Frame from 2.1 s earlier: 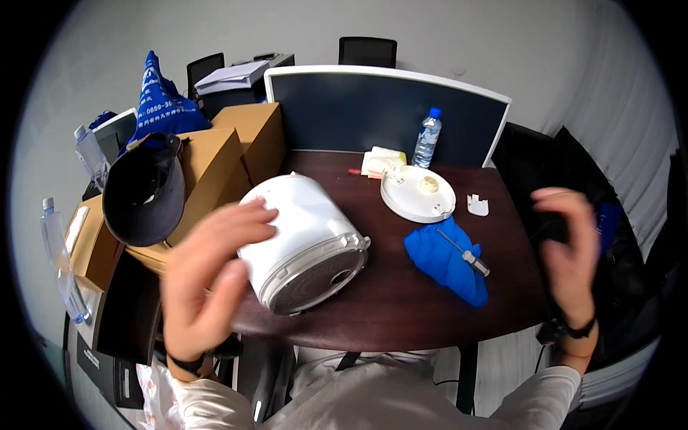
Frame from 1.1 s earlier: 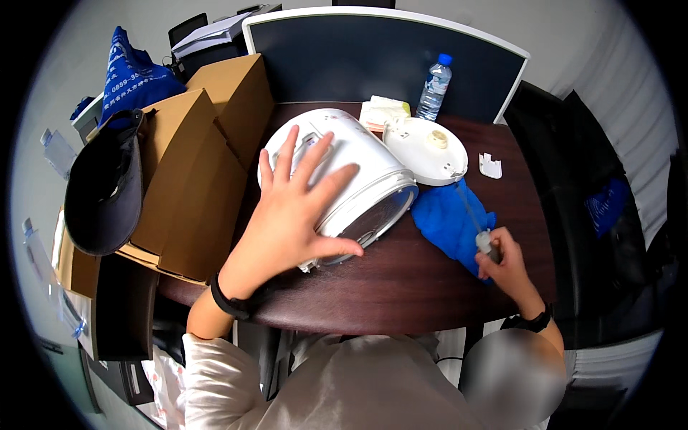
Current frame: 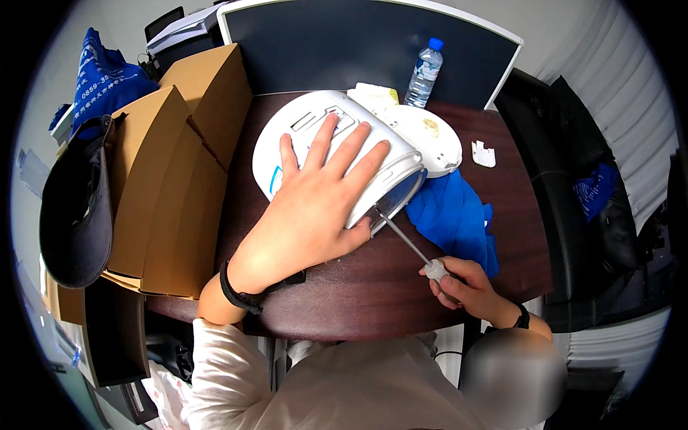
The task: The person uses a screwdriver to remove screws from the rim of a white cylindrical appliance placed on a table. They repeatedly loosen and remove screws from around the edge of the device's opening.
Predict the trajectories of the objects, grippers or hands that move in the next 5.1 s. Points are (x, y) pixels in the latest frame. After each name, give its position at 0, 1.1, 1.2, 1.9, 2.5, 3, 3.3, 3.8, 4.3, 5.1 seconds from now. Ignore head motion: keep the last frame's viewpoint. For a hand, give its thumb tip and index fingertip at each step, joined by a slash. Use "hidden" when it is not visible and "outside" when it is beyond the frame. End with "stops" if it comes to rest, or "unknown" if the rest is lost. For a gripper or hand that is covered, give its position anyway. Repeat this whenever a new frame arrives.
gray-handled screwdriver: (433, 267) (459, 243) (460, 244) (440, 268) (431, 272) (430, 273) (431, 280) (433, 280) (458, 246) (430, 273)
right hand: (440, 280)/(419, 274) (453, 264)/(458, 242) (455, 263)/(461, 239) (448, 270)/(425, 278) (444, 271)/(416, 286) (445, 270)/(415, 289) (447, 272)/(416, 296) (445, 277)/(419, 300) (455, 258)/(456, 240) (442, 265)/(419, 297)

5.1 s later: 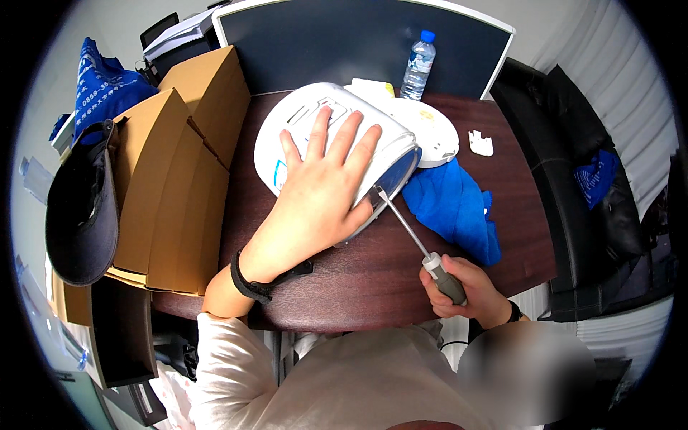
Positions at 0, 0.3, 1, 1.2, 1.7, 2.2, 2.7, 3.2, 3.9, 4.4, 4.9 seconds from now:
gray-handled screwdriver: (431, 260) (432, 260) (435, 260) (459, 223) (437, 254) (424, 259) (425, 260) (427, 263) (426, 264) (426, 264) (439, 240)
right hand: (443, 252)/(421, 284) (445, 250)/(422, 284) (442, 261)/(426, 281) (458, 239)/(463, 216) (451, 247)/(423, 266) (437, 250)/(412, 275) (439, 253)/(412, 277) (439, 255)/(413, 280) (440, 254)/(413, 283) (441, 255)/(412, 283) (434, 253)/(438, 236)

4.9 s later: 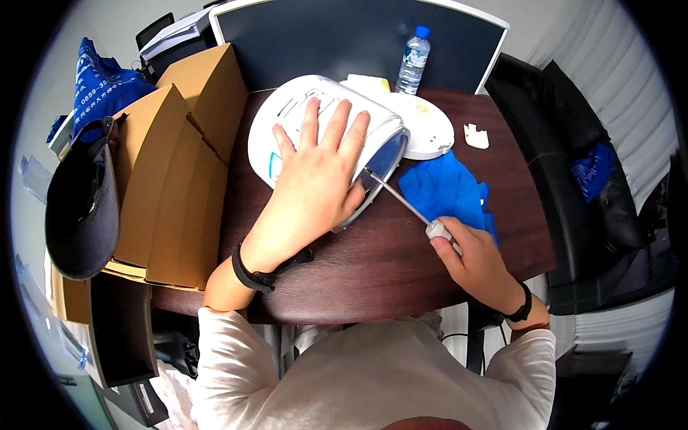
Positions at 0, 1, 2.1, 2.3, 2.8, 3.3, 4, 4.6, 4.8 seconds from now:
gray-handled screwdriver: (434, 228) (418, 246) (422, 243) (419, 242) (420, 243) (423, 248) (456, 198) (458, 204) (474, 199)
right hand: (430, 241)/(433, 224) (431, 235)/(411, 268) (436, 232)/(412, 260) (434, 231)/(410, 259) (435, 232)/(411, 262) (435, 236)/(413, 269) (454, 206)/(452, 197) (465, 203)/(448, 210) (460, 202)/(463, 213)

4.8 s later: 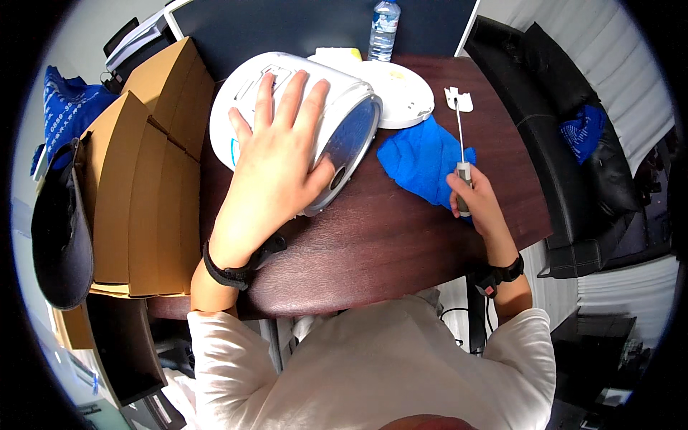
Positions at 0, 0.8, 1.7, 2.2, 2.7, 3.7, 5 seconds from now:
white cylindrical rice cooker: (296, 131) (277, 121) (273, 120) (270, 120) (275, 113) (277, 111) (265, 116)
gray-handled screwdriver: (463, 168) (428, 187) (357, 159) (460, 129) (487, 97) (490, 126) (495, 137)
left hand: (310, 155)/(322, 83) (254, 141)/(279, 75) (253, 146)/(274, 76) (252, 146)/(275, 76) (247, 148)/(274, 78) (255, 143)/(283, 74) (267, 137)/(284, 69)
right hand: (449, 172)/(453, 183) (416, 195)/(417, 194) (345, 169)/(355, 171) (449, 133)/(452, 138) (475, 95)/(475, 96) (480, 129)/(479, 129) (496, 135)/(488, 123)

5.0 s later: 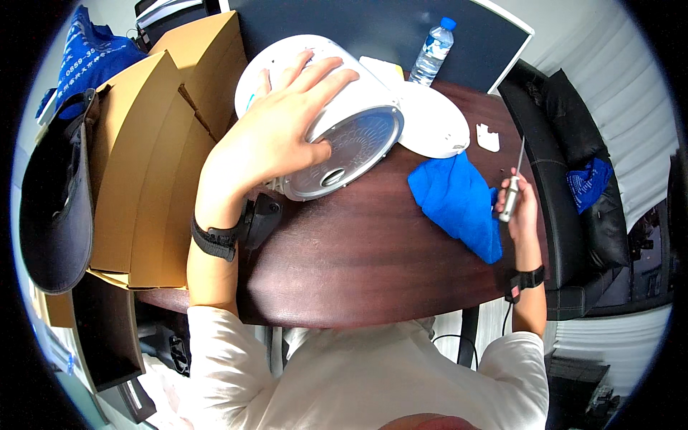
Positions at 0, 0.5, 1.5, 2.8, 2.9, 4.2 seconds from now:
white cylindrical rice cooker: (317, 117) (315, 118) (319, 118) (279, 148) (279, 148) (289, 126)
gray-handled screwdriver: (515, 181) (433, 194) (437, 184) (411, 187) (411, 189) (419, 184)
left hand: (313, 140)/(349, 74) (332, 137)/(344, 80) (326, 136)/(364, 84) (290, 162)/(290, 94) (288, 163)/(290, 97) (306, 147)/(308, 85)
right hand: (517, 179)/(511, 165) (431, 210)/(424, 181) (434, 198)/(437, 172) (413, 204)/(419, 180) (413, 206)/(419, 183) (421, 202)/(419, 189)

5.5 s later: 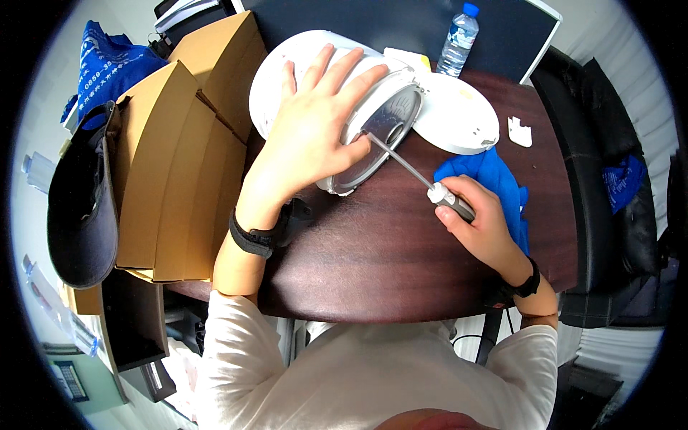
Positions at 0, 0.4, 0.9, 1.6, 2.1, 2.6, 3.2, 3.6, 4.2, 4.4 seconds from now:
gray-handled screwdriver: (436, 192) (436, 196) (436, 200) (436, 202) (438, 204) (451, 194) (444, 200) (436, 194) stops
right hand: (436, 211)/(437, 188) (435, 216)/(436, 194) (434, 220)/(437, 199) (435, 223)/(436, 203) (435, 227)/(440, 209) (450, 213)/(458, 196) (434, 220)/(445, 203) (419, 209)/(428, 201) (428, 205)/(427, 204) (425, 204)/(426, 203)

